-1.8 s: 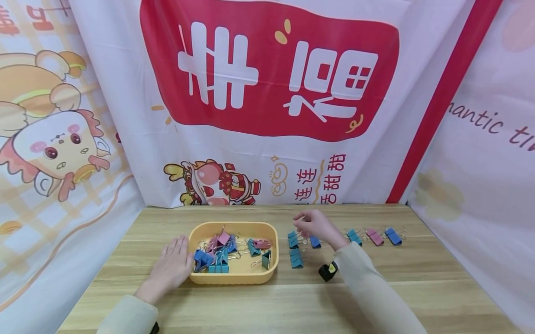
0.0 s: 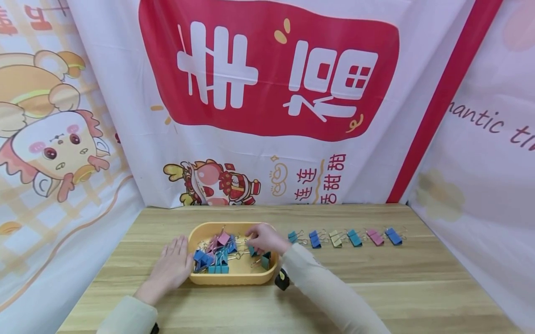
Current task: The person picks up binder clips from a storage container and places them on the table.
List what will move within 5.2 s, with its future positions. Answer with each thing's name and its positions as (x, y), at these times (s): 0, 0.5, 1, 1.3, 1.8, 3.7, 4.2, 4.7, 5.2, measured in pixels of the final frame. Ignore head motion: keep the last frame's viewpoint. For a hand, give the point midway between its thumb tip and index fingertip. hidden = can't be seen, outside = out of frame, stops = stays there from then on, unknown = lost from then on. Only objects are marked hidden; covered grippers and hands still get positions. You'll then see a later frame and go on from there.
teal binder clip: (252, 251) (249, 254) (246, 256) (244, 257) (248, 247) (313, 244) (319, 255) stops
right hand: (241, 240) (240, 244) (240, 251) (242, 246) (250, 236) (319, 239) (324, 249) (326, 252) (326, 255)

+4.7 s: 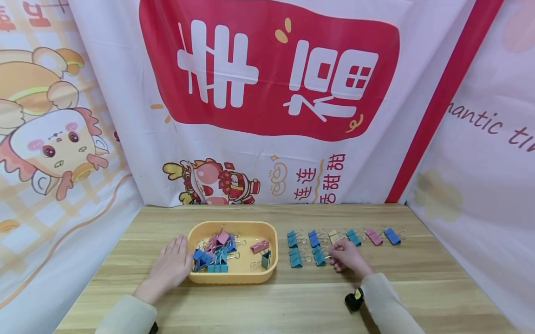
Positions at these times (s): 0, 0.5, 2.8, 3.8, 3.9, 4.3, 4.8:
right hand: (325, 251) (325, 255) (282, 225) (246, 263) stops

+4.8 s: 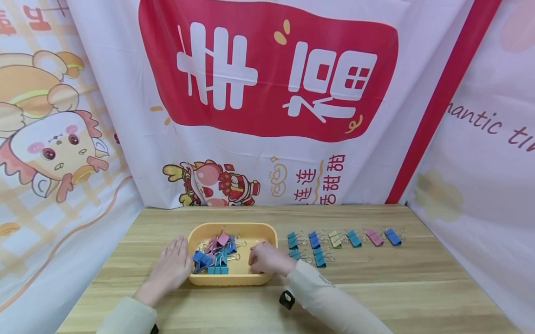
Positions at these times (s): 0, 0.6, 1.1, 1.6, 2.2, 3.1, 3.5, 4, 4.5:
teal binder clip: hidden (255, 257) (265, 242) (286, 233) (311, 232) (338, 245) (341, 253) stops
right hand: (246, 267) (252, 251) (267, 230) (288, 221) (316, 221) (346, 239) (348, 247) (349, 251) (349, 254)

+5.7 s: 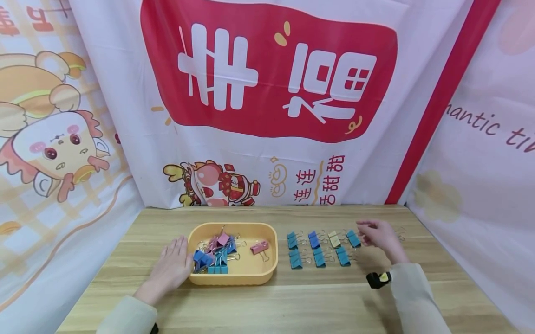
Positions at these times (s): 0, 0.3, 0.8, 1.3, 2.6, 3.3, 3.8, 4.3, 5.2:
pink binder clip: (260, 248) (260, 248) (260, 248) (260, 248) (258, 248) (258, 246) (265, 234) (281, 229) (319, 222)
right hand: (352, 223) (331, 212) (290, 216) (266, 233) (258, 249) (261, 242) (272, 227) (288, 221) (328, 214)

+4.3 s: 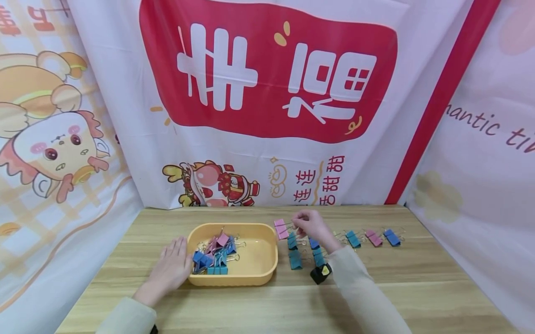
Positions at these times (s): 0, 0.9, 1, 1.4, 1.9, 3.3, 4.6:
pink binder clip: (281, 229) (319, 223) (323, 223) (338, 228) (355, 236) (364, 256) hidden
right hand: (288, 221) (328, 215) (332, 215) (346, 219) (362, 226) (370, 246) (313, 209)

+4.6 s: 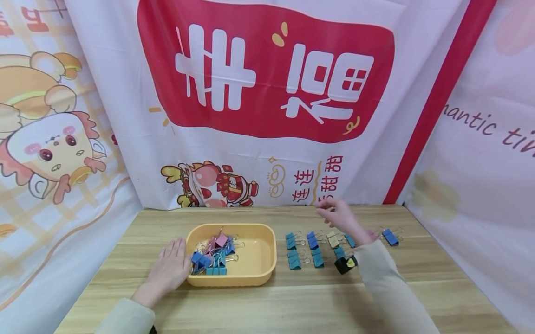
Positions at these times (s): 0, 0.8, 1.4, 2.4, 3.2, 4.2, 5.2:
teal binder clip: (217, 271) (217, 271) (217, 271) (217, 271) (227, 272) (253, 259) (285, 237)
right hand: (312, 209) (254, 225) (226, 247) (210, 260) (224, 257) (253, 238) (289, 219)

